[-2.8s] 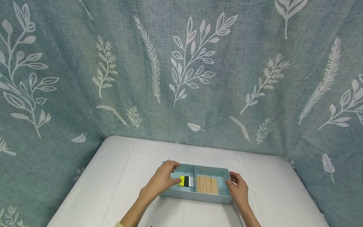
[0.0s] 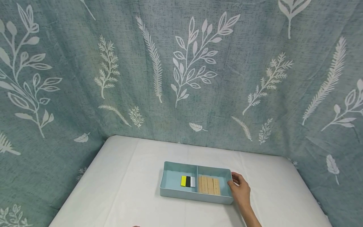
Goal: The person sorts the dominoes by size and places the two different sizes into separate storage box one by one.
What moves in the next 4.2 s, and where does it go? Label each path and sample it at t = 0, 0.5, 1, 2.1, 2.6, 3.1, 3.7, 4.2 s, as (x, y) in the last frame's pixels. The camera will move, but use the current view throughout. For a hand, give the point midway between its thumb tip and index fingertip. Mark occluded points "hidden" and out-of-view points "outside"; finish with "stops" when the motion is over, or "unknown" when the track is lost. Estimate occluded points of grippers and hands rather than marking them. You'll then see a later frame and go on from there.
blue domino: hidden hidden (146, 195) (179, 172) (185, 170) (185, 172) (182, 178) (178, 179)

